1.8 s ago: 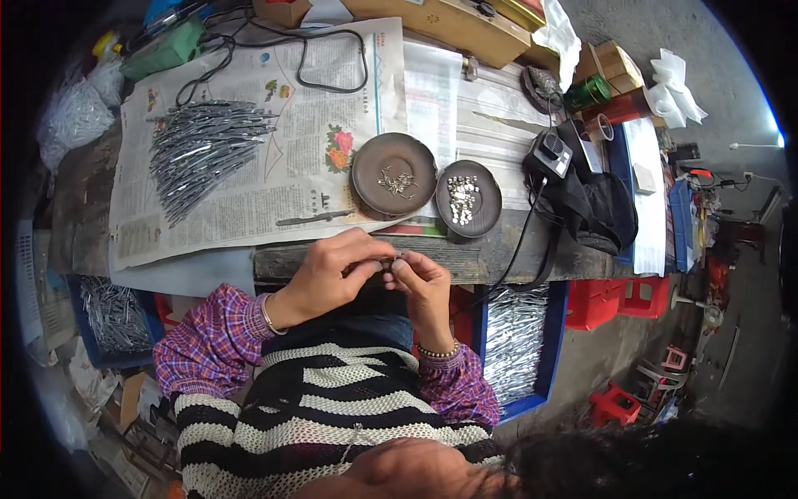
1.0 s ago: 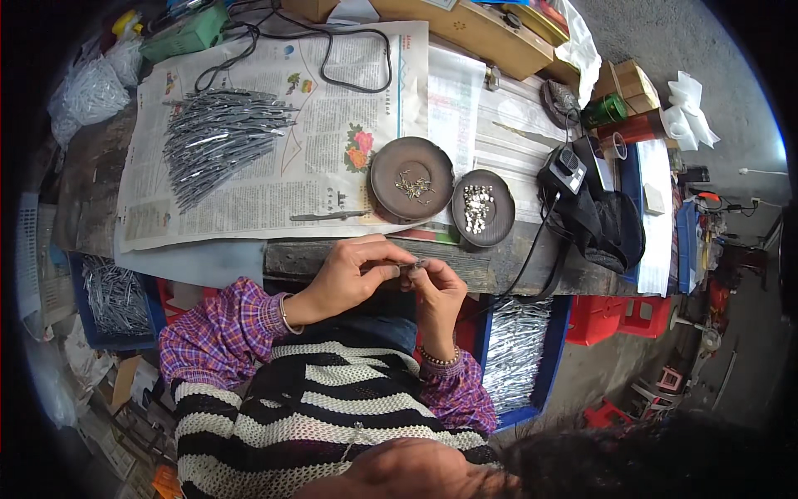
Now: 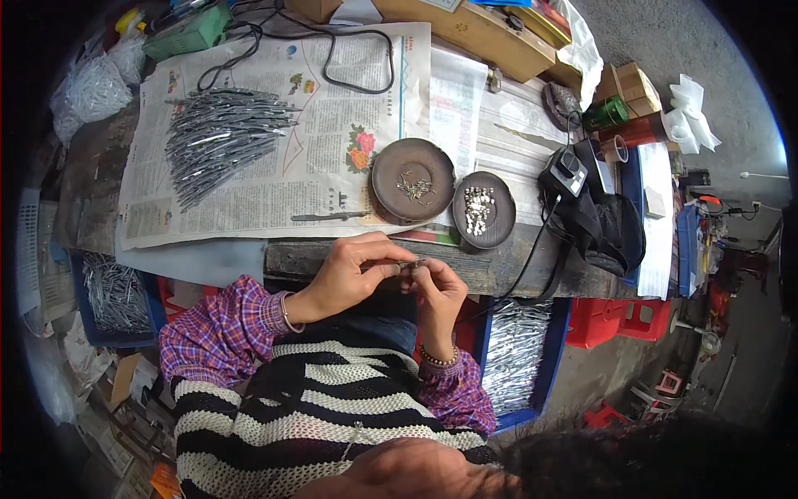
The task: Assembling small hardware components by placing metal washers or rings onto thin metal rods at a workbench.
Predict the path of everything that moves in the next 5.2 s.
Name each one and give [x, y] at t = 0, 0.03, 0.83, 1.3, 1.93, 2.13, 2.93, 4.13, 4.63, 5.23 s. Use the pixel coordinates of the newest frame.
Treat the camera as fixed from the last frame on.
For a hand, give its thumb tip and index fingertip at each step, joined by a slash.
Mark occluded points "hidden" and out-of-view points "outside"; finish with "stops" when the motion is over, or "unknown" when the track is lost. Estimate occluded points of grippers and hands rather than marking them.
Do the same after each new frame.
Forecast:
thin metal rod: [407, 267] [407, 267] [405, 266] [403, 266] [400, 272] [399, 273] [399, 272] [321, 211] stops
thin metal rod: hidden hidden hidden hidden hidden hidden hidden hidden [357, 245] [403, 286]
left hand: [393, 268]/[412, 258] [393, 268]/[411, 258] [393, 269]/[407, 259] [385, 270]/[399, 258] [385, 275]/[400, 264] [386, 276]/[404, 266] [390, 270]/[401, 261] [261, 161]/[264, 150] [360, 299]/[376, 291] [397, 184]/[404, 178]
right hand: [419, 267]/[412, 264] [419, 267]/[413, 263] [411, 269]/[408, 267] [406, 273]/[407, 257] [412, 271]/[413, 268] [411, 272]/[405, 279] [410, 275]/[404, 272] [386, 275]/[386, 269] [393, 261]/[358, 253] [408, 282]/[392, 266]

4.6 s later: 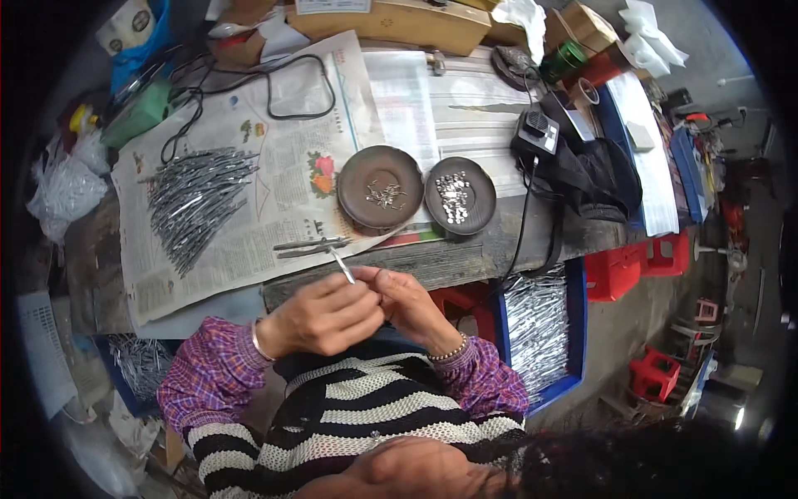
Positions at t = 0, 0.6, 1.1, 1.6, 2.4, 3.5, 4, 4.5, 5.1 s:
thin metal rod: [343, 267] [401, 293] [406, 291] [405, 289] [405, 290] [398, 290] [401, 286] [361, 253] [380, 259]
tiny metal screw: hidden hidden hidden [375, 191] [376, 202] [391, 264] [393, 272] [367, 253] [387, 258]
left hand: [359, 318]/[370, 307] [368, 197]/[373, 189] [369, 193]/[371, 186] [366, 194]/[372, 183] [366, 203]/[372, 195] [384, 264]/[386, 257] [389, 273]/[387, 260] [359, 257]/[362, 251] [380, 267]/[382, 256]
right hand: [381, 273]/[350, 273] [404, 288]/[386, 276] [408, 286]/[391, 272] [409, 283]/[390, 271] [408, 284]/[390, 271] [399, 287]/[388, 264] [403, 295]/[390, 278] [450, 251]/[451, 234] [436, 253]/[438, 244]

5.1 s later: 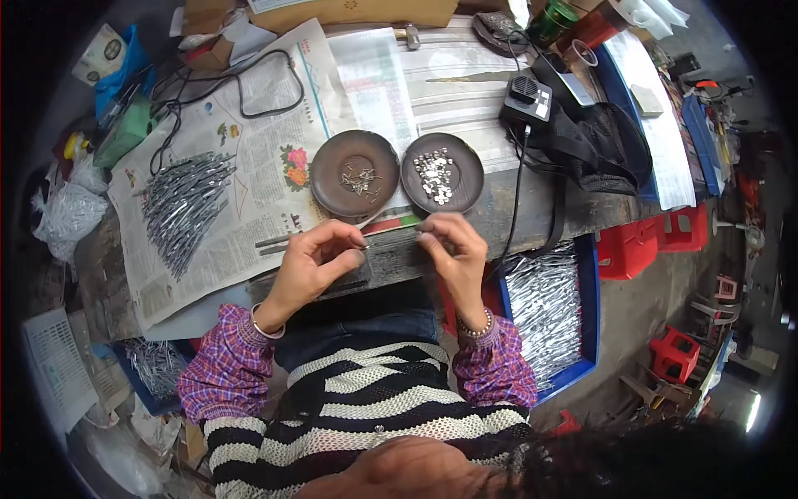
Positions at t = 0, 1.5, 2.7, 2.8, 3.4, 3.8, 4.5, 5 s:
thin metal rod: [359, 247] [377, 269] [370, 271] [370, 271] [371, 266] [371, 262] [374, 267] [362, 270]
small silver ring nut: [419, 231] [408, 254] [391, 258] [393, 259] [393, 256] [391, 255] [393, 260] [384, 258]
left hand: [359, 256]/[361, 245] [379, 274]/[393, 257] [366, 273]/[379, 257] [366, 273]/[380, 257] [368, 269]/[380, 256] [366, 268]/[376, 255] [369, 271]/[380, 259] [361, 271]/[371, 256]
right hand: [423, 237]/[424, 227] [402, 262]/[403, 255] [388, 265]/[386, 265] [386, 269]/[387, 265] [387, 263]/[389, 257] [395, 256]/[399, 243] [397, 259]/[391, 270] [391, 267]/[391, 261]

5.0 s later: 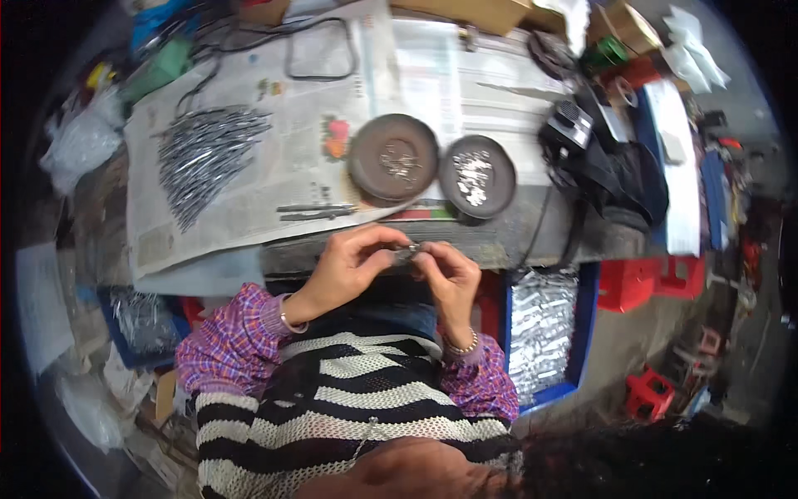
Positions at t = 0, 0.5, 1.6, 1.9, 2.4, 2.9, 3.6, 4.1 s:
thin metal rod: [404, 253] hidden [352, 275] [362, 284] [343, 204] [314, 202] stops
thin metal rod: hidden hidden hidden hidden hidden [243, 169] [244, 171] [328, 246]
small silver ring nut: [414, 247] hidden [362, 269] [371, 278] hidden hidden hidden hidden
left hand: [390, 255]/[404, 242] [231, 269]/[227, 269] [342, 284]/[353, 265] [348, 287]/[360, 274] [336, 198]/[346, 185] [233, 185]/[232, 169] [227, 191]/[231, 175] [352, 304]/[365, 297]
right hand: [418, 257]/[418, 252] [417, 253]/[414, 253] [366, 281]/[369, 274] [370, 285]/[367, 284] [381, 280]/[380, 283] [361, 272]/[364, 263] [339, 221]/[324, 204] [342, 238]/[319, 226]

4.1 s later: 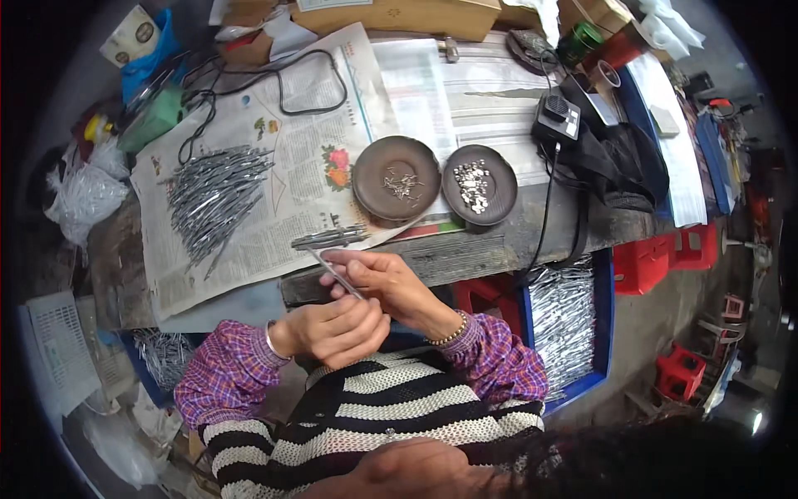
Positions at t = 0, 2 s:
thin metal rod: [337, 276] [408, 265]
left hand: [368, 327]/[379, 318] [389, 256]/[391, 252]
right hand: [349, 266]/[325, 258] [413, 280]/[406, 252]

